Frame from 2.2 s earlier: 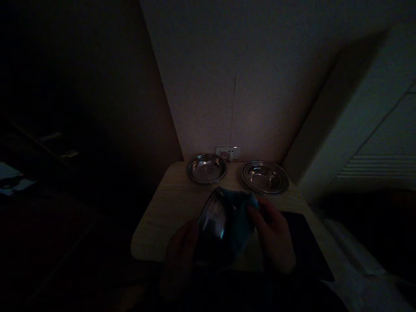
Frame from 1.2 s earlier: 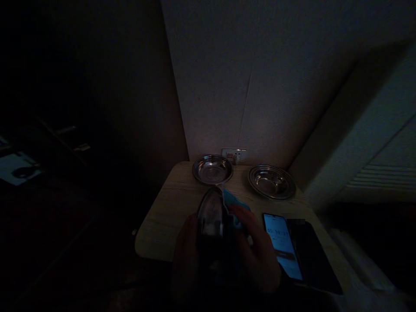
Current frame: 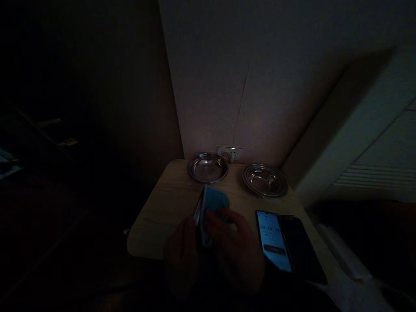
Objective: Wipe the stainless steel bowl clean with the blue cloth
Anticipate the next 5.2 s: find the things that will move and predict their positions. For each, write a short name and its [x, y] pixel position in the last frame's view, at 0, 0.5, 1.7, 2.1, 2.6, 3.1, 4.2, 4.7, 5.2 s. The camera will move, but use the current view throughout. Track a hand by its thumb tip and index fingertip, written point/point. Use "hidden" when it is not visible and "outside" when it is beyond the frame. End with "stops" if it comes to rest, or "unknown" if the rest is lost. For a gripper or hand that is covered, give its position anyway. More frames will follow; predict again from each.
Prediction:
blue cloth: [214, 208] [215, 207] [234, 219] [214, 197] [214, 194] [209, 203] [210, 197] [230, 229] [241, 222]
left hand: [193, 219]/[199, 225] [193, 221]/[202, 228] [192, 221]/[200, 214] [193, 233]/[196, 224] [195, 229]/[196, 217] [192, 233]/[194, 217] [188, 224]/[191, 214] [187, 218]/[197, 223] [181, 220]/[190, 219]
right hand: [220, 231]/[206, 215] [222, 230]/[208, 213] [239, 209]/[234, 199] [212, 224]/[200, 208] [213, 214]/[203, 200] [211, 216]/[200, 202] [205, 215]/[194, 204] [223, 192]/[212, 188] [252, 188]/[244, 189]

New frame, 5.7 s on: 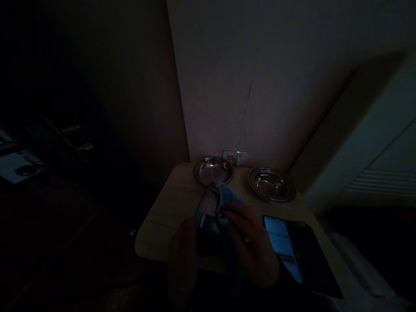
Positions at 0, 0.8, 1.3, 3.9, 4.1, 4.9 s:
blue cloth: [228, 218] [220, 231] [220, 236] [237, 230] [242, 224] [247, 245]
left hand: [190, 217]/[201, 225] [200, 227]/[210, 233] [201, 228]/[210, 239] [192, 234]/[200, 245] [192, 232]/[198, 244] unknown
right hand: [229, 225]/[219, 212] [223, 220]/[216, 215] [224, 219]/[217, 216] [231, 197]/[227, 196] [251, 193]/[247, 191] [242, 216]/[236, 207]

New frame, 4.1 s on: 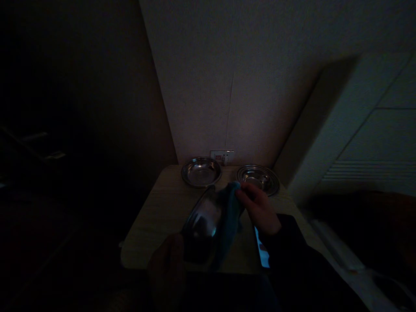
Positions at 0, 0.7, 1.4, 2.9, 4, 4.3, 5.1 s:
stainless steel bowl: [203, 225] [203, 228] [203, 230] [204, 225] [193, 223] [192, 225] [194, 218]
blue cloth: [229, 222] [232, 242] [216, 239] [206, 231] [228, 211] [230, 213] [207, 207]
right hand: [236, 191]/[233, 189] [227, 214]/[221, 206] [215, 214]/[208, 212] [210, 237]/[200, 227] [242, 190]/[239, 191] [244, 194]/[244, 191] [206, 212]/[207, 209]

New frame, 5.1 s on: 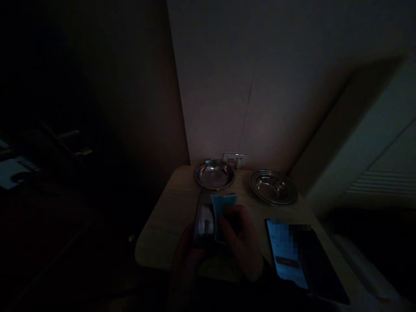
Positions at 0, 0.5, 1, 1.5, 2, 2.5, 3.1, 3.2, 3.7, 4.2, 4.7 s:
stainless steel bowl: [209, 222] [209, 225] [208, 230] [210, 227] [208, 227] [210, 234] [212, 231] [211, 229] [209, 233] [211, 231] [218, 227]
blue cloth: [224, 211] [218, 212] [211, 209] [217, 230] [212, 216] [213, 215] [218, 212] [219, 212] [218, 221] [222, 228] [227, 229]
left hand: [201, 246]/[199, 222] [195, 231]/[198, 229] [197, 228]/[204, 232] [199, 227]/[205, 235] [197, 228]/[203, 235] [202, 230]/[208, 234] [203, 239]/[205, 241] [201, 239]/[201, 239] [198, 231]/[205, 239] [196, 234]/[203, 242] [204, 233]/[212, 238]
right hand: [223, 217]/[224, 214] [207, 241]/[197, 228] [210, 225]/[200, 213] [212, 220]/[201, 210] [212, 218]/[200, 209] [217, 215]/[205, 205] [221, 215]/[210, 205] [220, 215]/[209, 205] [220, 212]/[210, 201] [220, 217]/[209, 208] [225, 213]/[216, 203]

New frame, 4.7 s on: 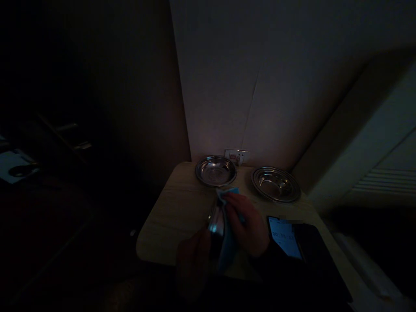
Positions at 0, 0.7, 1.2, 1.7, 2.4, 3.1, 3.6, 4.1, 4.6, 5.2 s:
stainless steel bowl: [218, 227] [209, 228] [205, 228] [207, 225] [216, 226] [209, 226] [209, 223] [212, 221] [213, 228] [210, 226]
blue cloth: [228, 229] [225, 233] [225, 229] [218, 229] [220, 228] [213, 230] [215, 227] [233, 234] [218, 228] [216, 230]
left hand: [204, 233]/[212, 237] [209, 233]/[219, 225] [208, 236]/[213, 226] [198, 235]/[200, 223] [198, 218]/[206, 228] [193, 220]/[201, 227] [192, 221]/[200, 229] [188, 228]/[191, 228] [198, 226]/[202, 228] [197, 229]/[203, 237]
right hand: [226, 212]/[217, 202] [227, 213]/[220, 202] [225, 214]/[221, 201] [223, 213]/[218, 202] [219, 219]/[213, 213] [216, 215]/[208, 211] [214, 216]/[207, 213] [238, 208]/[233, 204] [214, 225]/[206, 217] [212, 216]/[207, 216]

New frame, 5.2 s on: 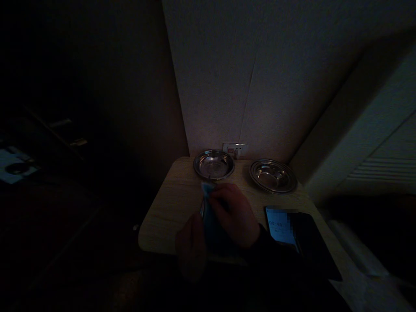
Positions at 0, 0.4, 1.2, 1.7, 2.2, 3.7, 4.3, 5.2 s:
stainless steel bowl: [208, 217] [208, 220] [205, 217] [210, 219] [210, 219] [211, 218] [213, 218] [217, 218]
blue cloth: [213, 220] [204, 221] [213, 219] [223, 234] [216, 226] [211, 223] [213, 224] [216, 225]
left hand: [196, 219]/[202, 228] [194, 223]/[198, 226] [190, 222]/[197, 225] [192, 223]/[198, 223] [196, 220]/[203, 228] [201, 223]/[206, 227] [202, 223]/[208, 225] [203, 225]/[206, 225]
right hand: [209, 207]/[204, 207] [207, 208]/[201, 208] [207, 195]/[205, 196] [228, 208]/[223, 203] [219, 207]/[215, 206] [217, 209]/[212, 207] [213, 207]/[209, 208] [217, 218]/[213, 216]

